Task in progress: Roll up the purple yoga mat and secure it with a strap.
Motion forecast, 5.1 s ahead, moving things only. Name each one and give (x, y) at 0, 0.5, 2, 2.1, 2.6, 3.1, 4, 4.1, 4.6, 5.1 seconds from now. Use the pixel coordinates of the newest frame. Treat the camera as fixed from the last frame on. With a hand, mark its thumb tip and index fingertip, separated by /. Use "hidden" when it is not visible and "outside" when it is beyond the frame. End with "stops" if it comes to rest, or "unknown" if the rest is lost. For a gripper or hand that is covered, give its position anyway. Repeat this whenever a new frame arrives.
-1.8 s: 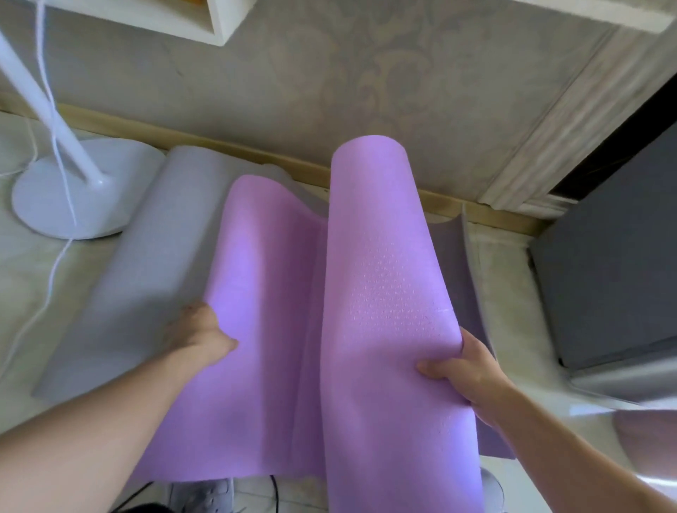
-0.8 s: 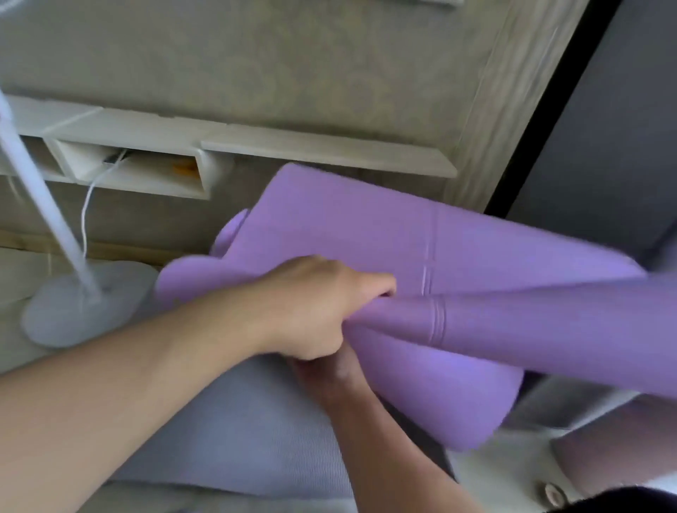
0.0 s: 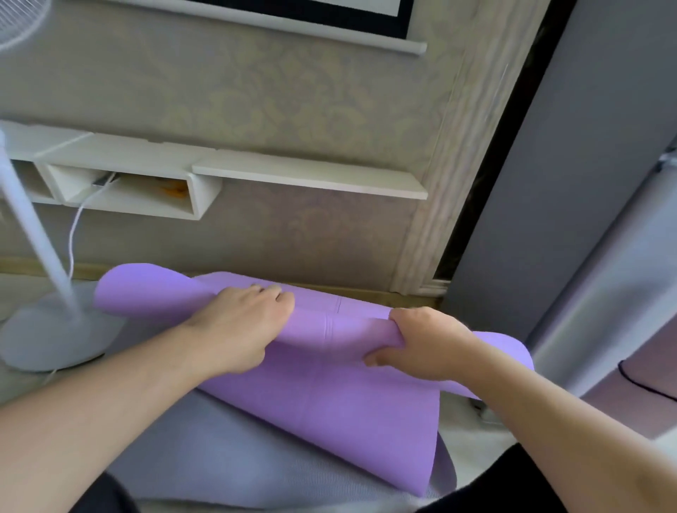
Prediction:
purple yoga mat: (328, 341) (329, 352) (333, 363) (333, 369) (335, 366) (339, 377) (334, 388) (336, 381) (343, 381) (343, 382)
left hand: (251, 319)/(272, 316) (313, 350)/(270, 334) (323, 362)/(276, 364) (323, 361)/(286, 352) (323, 364)/(296, 363) (331, 379)/(307, 368) (333, 360)/(302, 365) (336, 386)/(301, 368) (333, 387)/(301, 378) (336, 379)/(321, 364)
right hand: (364, 359)/(398, 343) (355, 361)/(391, 335) (343, 363)/(376, 363) (342, 365)/(377, 371) (336, 383)/(374, 366) (350, 392)/(378, 373) (346, 379)/(375, 372) (349, 379)/(376, 372) (354, 394)/(372, 377) (353, 384)/(372, 368)

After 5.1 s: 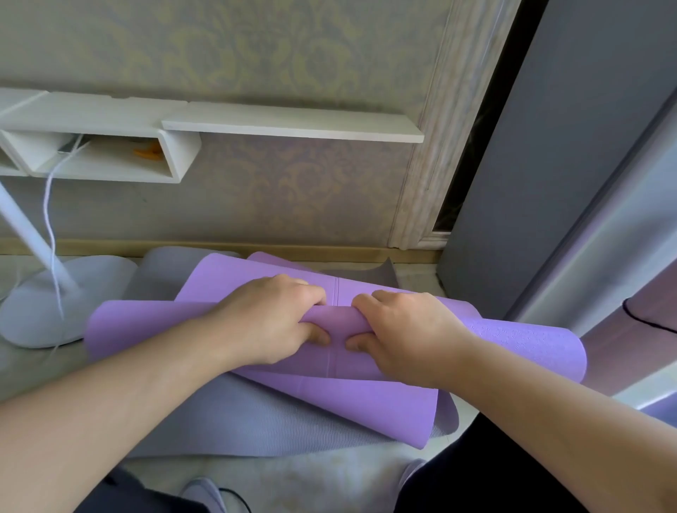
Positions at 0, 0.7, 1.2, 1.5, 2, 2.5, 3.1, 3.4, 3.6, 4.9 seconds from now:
left hand: (331, 335)/(314, 322) (322, 352)/(301, 346) (329, 342)/(304, 330) (331, 350)/(299, 330) (315, 359)/(298, 345) (315, 335)/(300, 330) (314, 334)/(303, 322) (322, 338)/(318, 308) (318, 339)/(306, 322) (317, 336)/(318, 303)
right hand: (349, 339)/(368, 322) (356, 364)/(373, 336) (357, 371)/(371, 327) (360, 345)/(379, 326) (368, 375)/(376, 336) (363, 358)/(379, 325) (359, 349)/(373, 312) (358, 340)/(370, 323) (351, 359)/(369, 314) (352, 337)/(360, 319)

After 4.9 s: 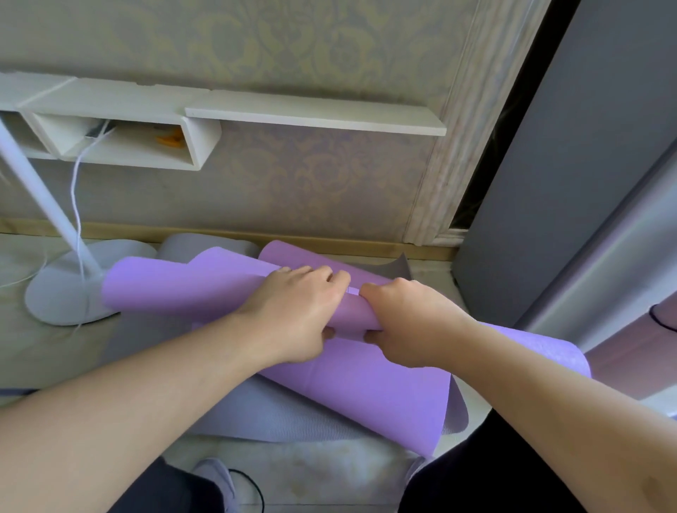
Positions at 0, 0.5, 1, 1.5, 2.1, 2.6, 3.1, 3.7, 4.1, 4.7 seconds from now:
purple yoga mat: (349, 326) (351, 330) (349, 331) (346, 329) (341, 307) (341, 296) (341, 295) (332, 299) stops
left hand: (332, 325)/(334, 293) (333, 345)/(326, 311) (321, 336)/(320, 311) (317, 332)/(319, 305) (311, 304)/(314, 277) (314, 296)/(316, 268) (315, 295)/(315, 267) (317, 307)/(308, 276) (318, 300)/(316, 273) (313, 301)/(310, 276)
right hand: (366, 328)/(375, 310) (379, 333)/(378, 307) (376, 330)/(376, 308) (372, 331)/(372, 306) (371, 309)/(364, 283) (364, 301)/(363, 276) (358, 299)/(364, 269) (350, 315)/(351, 265) (351, 315)/(360, 277) (348, 329)/(356, 275)

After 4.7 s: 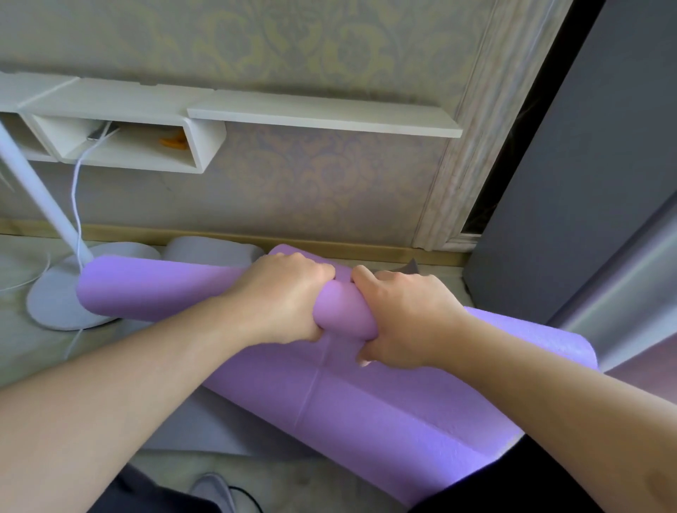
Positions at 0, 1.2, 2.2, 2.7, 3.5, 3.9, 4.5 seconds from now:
left hand: (319, 319)/(316, 292) (324, 326)/(330, 283) (324, 330)/(330, 285) (327, 331)/(325, 285) (335, 347)/(335, 286) (334, 343)/(323, 299) (325, 344)/(329, 296)
right hand: (358, 350)/(367, 291) (366, 341)/(374, 301) (362, 360)/(372, 300) (366, 354)/(370, 295) (373, 333)/(381, 295) (370, 348)/(379, 296) (369, 335)/(379, 295)

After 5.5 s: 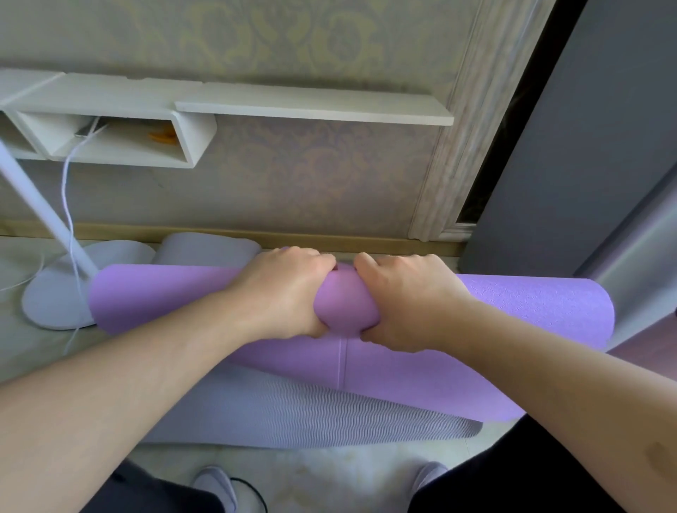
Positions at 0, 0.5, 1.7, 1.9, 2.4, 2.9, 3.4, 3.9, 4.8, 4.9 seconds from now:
left hand: (326, 323)/(318, 287) (328, 324)/(322, 279) (332, 330)/(336, 276) (329, 327)/(328, 275) (330, 331)/(336, 274) (319, 339)/(329, 272) (322, 338)/(327, 280) (329, 340)/(333, 273) (334, 324)/(335, 279) (338, 325)/(339, 276)
right hand: (361, 327)/(374, 279) (367, 337)/(374, 278) (367, 320)/(374, 280) (364, 323)/(371, 278) (366, 322)/(368, 277) (366, 326)/(378, 278) (366, 330)/(369, 281) (366, 330)/(377, 279) (363, 345)/(373, 283) (367, 323)/(380, 282)

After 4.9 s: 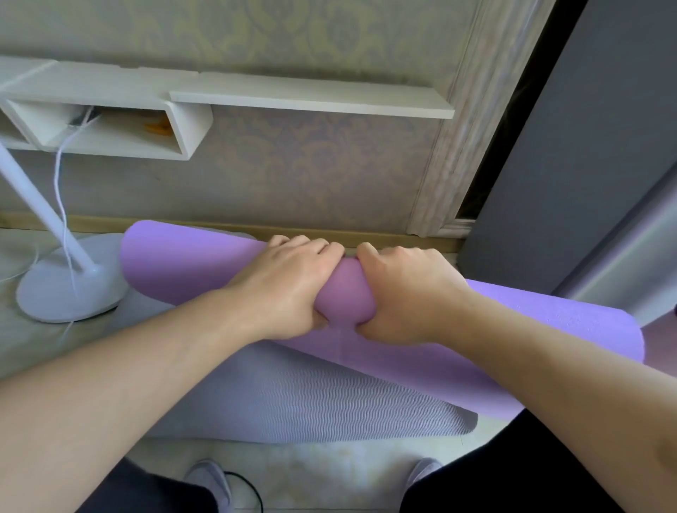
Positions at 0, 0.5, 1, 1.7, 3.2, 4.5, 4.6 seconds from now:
purple yoga mat: (345, 301) (341, 305) (342, 301) (325, 305) (323, 307) (331, 324) (332, 327)
left hand: (332, 321)/(333, 271) (329, 326)/(333, 273) (324, 308)/(329, 261) (294, 309)/(311, 266) (310, 328)/(286, 275) (319, 362)/(311, 303) (313, 372)/(311, 300)
right hand: (361, 319)/(375, 277) (349, 332)/(351, 268) (355, 335)/(356, 263) (338, 324)/(351, 276) (348, 340)/(344, 267) (347, 356)/(352, 297) (348, 355)/(353, 302)

